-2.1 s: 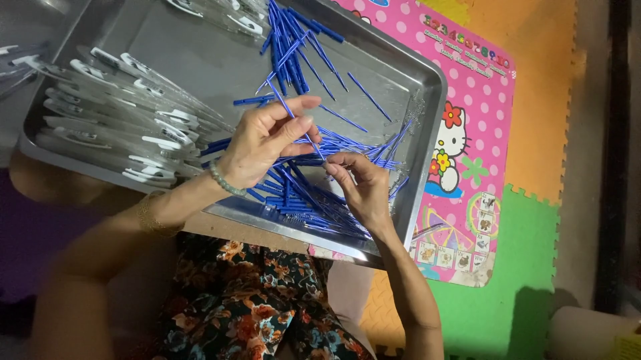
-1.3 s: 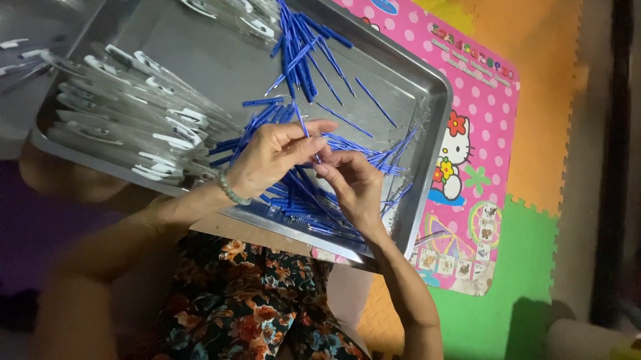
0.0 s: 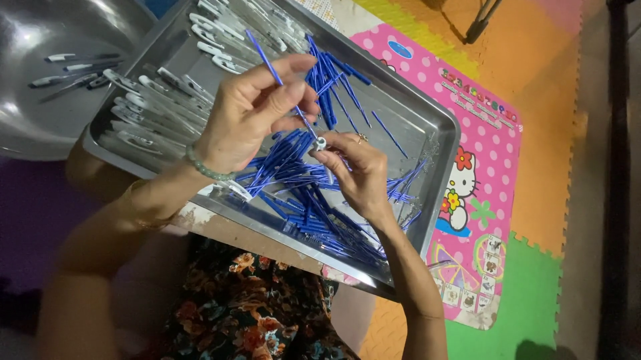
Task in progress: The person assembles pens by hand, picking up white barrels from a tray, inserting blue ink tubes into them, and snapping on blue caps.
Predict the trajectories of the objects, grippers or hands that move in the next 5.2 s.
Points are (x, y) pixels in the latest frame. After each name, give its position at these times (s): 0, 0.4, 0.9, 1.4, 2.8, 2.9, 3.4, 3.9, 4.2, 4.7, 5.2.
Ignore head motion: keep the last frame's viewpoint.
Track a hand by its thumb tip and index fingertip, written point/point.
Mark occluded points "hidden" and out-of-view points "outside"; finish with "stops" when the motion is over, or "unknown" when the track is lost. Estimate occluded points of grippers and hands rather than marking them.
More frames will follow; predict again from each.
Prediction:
clear pen barrel with white clip: (320, 145) (321, 168) (308, 163) (286, 158) (316, 173) (317, 175) (326, 180) (324, 193) stops
thin blue ink tube: (281, 87) (336, 124) hidden hidden hidden hidden hidden hidden hidden hidden hidden
blue tubular pen cap: hidden hidden hidden hidden (352, 173) (355, 177) (381, 174) (375, 187) (374, 188) (371, 189) (363, 183)
left hand: (299, 93)/(315, 67) (344, 140)/(345, 129) (322, 164)/(332, 139) (287, 136)/(308, 128) (345, 181)/(347, 160) (342, 180)/(345, 171) (340, 176)/(354, 163) (337, 190)/(359, 182) (337, 188)/(355, 183) (336, 187)/(354, 186) (337, 185)/(354, 180)
right hand: (315, 156)/(313, 140) (326, 159)/(326, 142) (400, 159)/(399, 155) (327, 121)/(332, 114) (340, 186)/(355, 169) (341, 187)/(354, 173) (402, 181)/(402, 175) (387, 187)/(387, 180) (383, 187)/(381, 180) (375, 189)/(371, 182) (369, 182)/(375, 173)

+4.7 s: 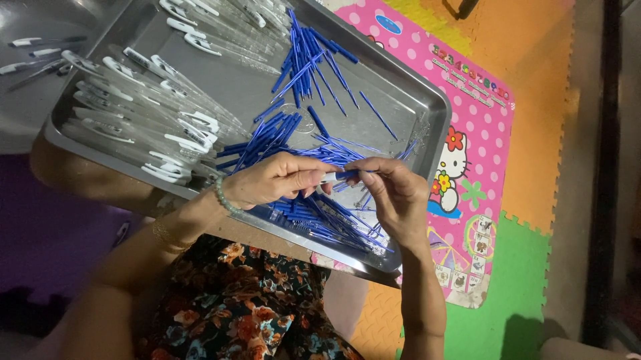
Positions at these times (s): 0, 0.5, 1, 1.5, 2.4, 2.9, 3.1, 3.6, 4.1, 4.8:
clear pen barrel with white clip: (306, 183) (305, 181) (309, 182) (312, 178) (304, 181) (305, 186) (304, 182) (303, 181) (347, 169) (348, 176)
blue tubular pen cap: (355, 174) (347, 167) (343, 173) (333, 169) (332, 162) (335, 169) (333, 163) (330, 164) (349, 166) (375, 167)
left hand: (319, 173)/(339, 171) (320, 171)/(339, 165) (321, 174)/(339, 176) (322, 169)/(335, 175) (321, 163)/(335, 168) (324, 170)/(336, 181) (323, 168)/(329, 182) (319, 165)/(326, 182) (352, 171)/(355, 177) (360, 181)/(359, 182)
right hand: (359, 174)/(354, 166) (353, 166)/(359, 156) (351, 170)/(351, 160) (337, 169)/(332, 157) (354, 161)/(346, 145) (350, 158)/(340, 157) (344, 155)/(337, 145) (341, 155)/(336, 145) (363, 161)/(367, 151) (391, 164)/(383, 156)

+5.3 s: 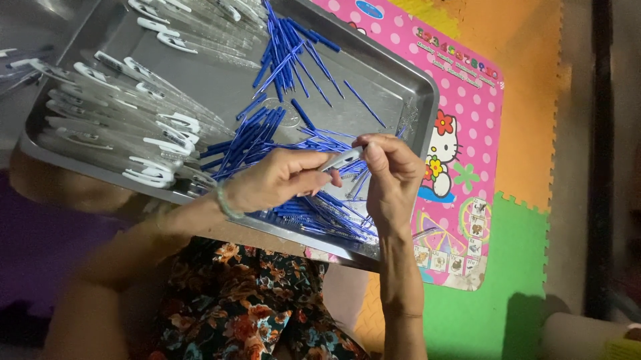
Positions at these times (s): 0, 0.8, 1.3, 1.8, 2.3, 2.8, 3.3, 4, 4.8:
clear pen barrel with white clip: (322, 170) (310, 180) (300, 179) (297, 180) (288, 179) (289, 185) (291, 181) (295, 177) (299, 170)
blue tubular pen cap: (353, 156) (353, 164) (365, 158) (354, 160) (346, 156) (348, 165) (349, 170) (343, 169) (329, 166)
left hand: (325, 180)/(339, 181) (318, 181)/(340, 158) (311, 181)/(334, 157) (308, 184)/(331, 160) (307, 178)/(329, 153) (304, 187)/(329, 168) (311, 184)/(327, 168) (311, 183)/(327, 169) (319, 174)/(333, 160)
right hand: (369, 142)/(361, 139) (362, 155)/(367, 157) (402, 143)/(398, 154) (379, 140)/(378, 152) (359, 148)/(360, 142) (357, 158)/(362, 150) (347, 167)/(362, 161) (330, 165)/(345, 162) (340, 172)/(337, 155)

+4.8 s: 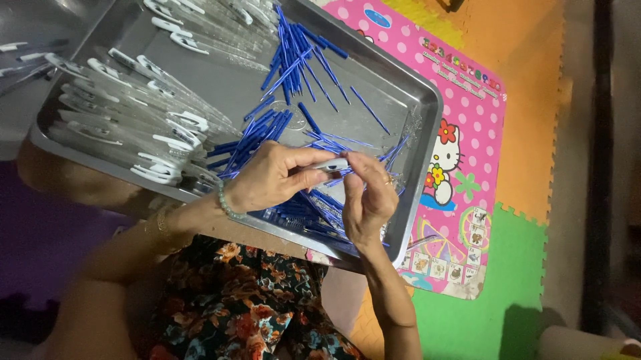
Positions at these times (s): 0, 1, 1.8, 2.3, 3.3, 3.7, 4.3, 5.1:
clear pen barrel with white clip: (309, 169) (339, 169) (322, 158) (327, 102) (355, 101) (343, 95) (312, 132) (314, 130)
thin blue ink tube: hidden hidden (409, 159) hidden hidden hidden (404, 129) (394, 144)
blue tubular pen cap: (339, 166) (353, 166) (456, 164) (437, 152) hidden hidden hidden hidden
left hand: (328, 174)/(342, 161) (333, 178)/(344, 174) (328, 166)/(340, 159) (325, 124)/(314, 128) (360, 96)/(363, 98) (361, 100)/(358, 101) (344, 114)/(344, 110) (343, 110)/(346, 104)
right hand: (349, 173)/(346, 156) (346, 172)/(352, 156) (503, 166)/(481, 159) (470, 146)/(456, 148) (374, 146)/(379, 144) (360, 140)/(365, 143) (390, 135)/(387, 133) (373, 162)/(383, 138)

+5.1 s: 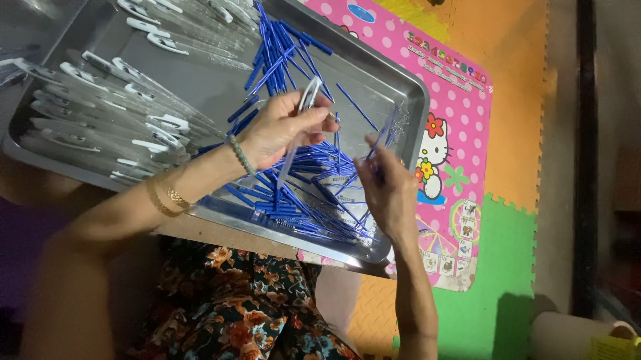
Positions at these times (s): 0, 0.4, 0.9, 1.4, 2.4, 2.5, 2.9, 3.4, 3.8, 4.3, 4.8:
clear pen barrel with white clip: (297, 132) (291, 125) (287, 125) (291, 124) (290, 149) (292, 156) (312, 165) (312, 159) stops
thin blue ink tube: (379, 143) (348, 147) (344, 150) (335, 155) (340, 172) (341, 172) hidden hidden hidden hidden hidden
blue tubular pen cap: hidden hidden hidden hidden hidden hidden (423, 157) (385, 153) (379, 154) (371, 157) (363, 157)
left hand: (326, 111)/(329, 105) (322, 108)/(329, 102) (322, 113)/(329, 107) (312, 137)/(322, 134) (304, 155)/(320, 152) (303, 156)/(324, 156) (334, 176)/(356, 165) (333, 160)/(359, 140) (329, 164)/(349, 147) (326, 167)/(340, 153) (329, 164)/(342, 156)
right hand: (359, 162)/(368, 138) (362, 181)/(357, 170) (361, 185)/(356, 174) (353, 183)/(350, 173) (365, 189)/(357, 179) (369, 187)/(360, 178) (396, 144)/(392, 128) (415, 143)/(389, 146) (375, 151)/(379, 145) (378, 156)/(375, 145) (361, 154)/(371, 145)

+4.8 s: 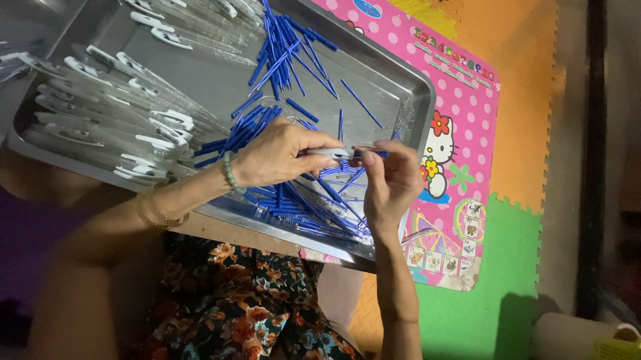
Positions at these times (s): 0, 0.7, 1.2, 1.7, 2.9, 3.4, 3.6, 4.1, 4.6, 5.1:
clear pen barrel with white clip: (312, 153) (309, 140) (318, 149) (326, 113) (315, 120) hidden hidden hidden hidden hidden
blue tubular pen cap: (369, 154) (338, 138) (346, 143) (348, 108) hidden hidden hidden hidden hidden hidden
thin blue ink tube: (340, 127) (340, 127) (340, 127) (340, 127) (340, 127) (345, 134) (341, 135) (429, 147) (439, 159) (440, 166)
left hand: (333, 161)/(347, 153) (327, 147)/(343, 130) (331, 153)/(348, 155) (328, 119)/(341, 109) (320, 122)/(334, 114) unknown
right hand: (366, 151)/(376, 142) (351, 148)/(350, 128) (361, 138)/(356, 132) (348, 121)/(351, 100) (362, 115)/(354, 91) (344, 144)/(347, 132) (350, 145)/(350, 129) (424, 152)/(424, 149) (435, 155)/(436, 155) (443, 163)/(447, 161)

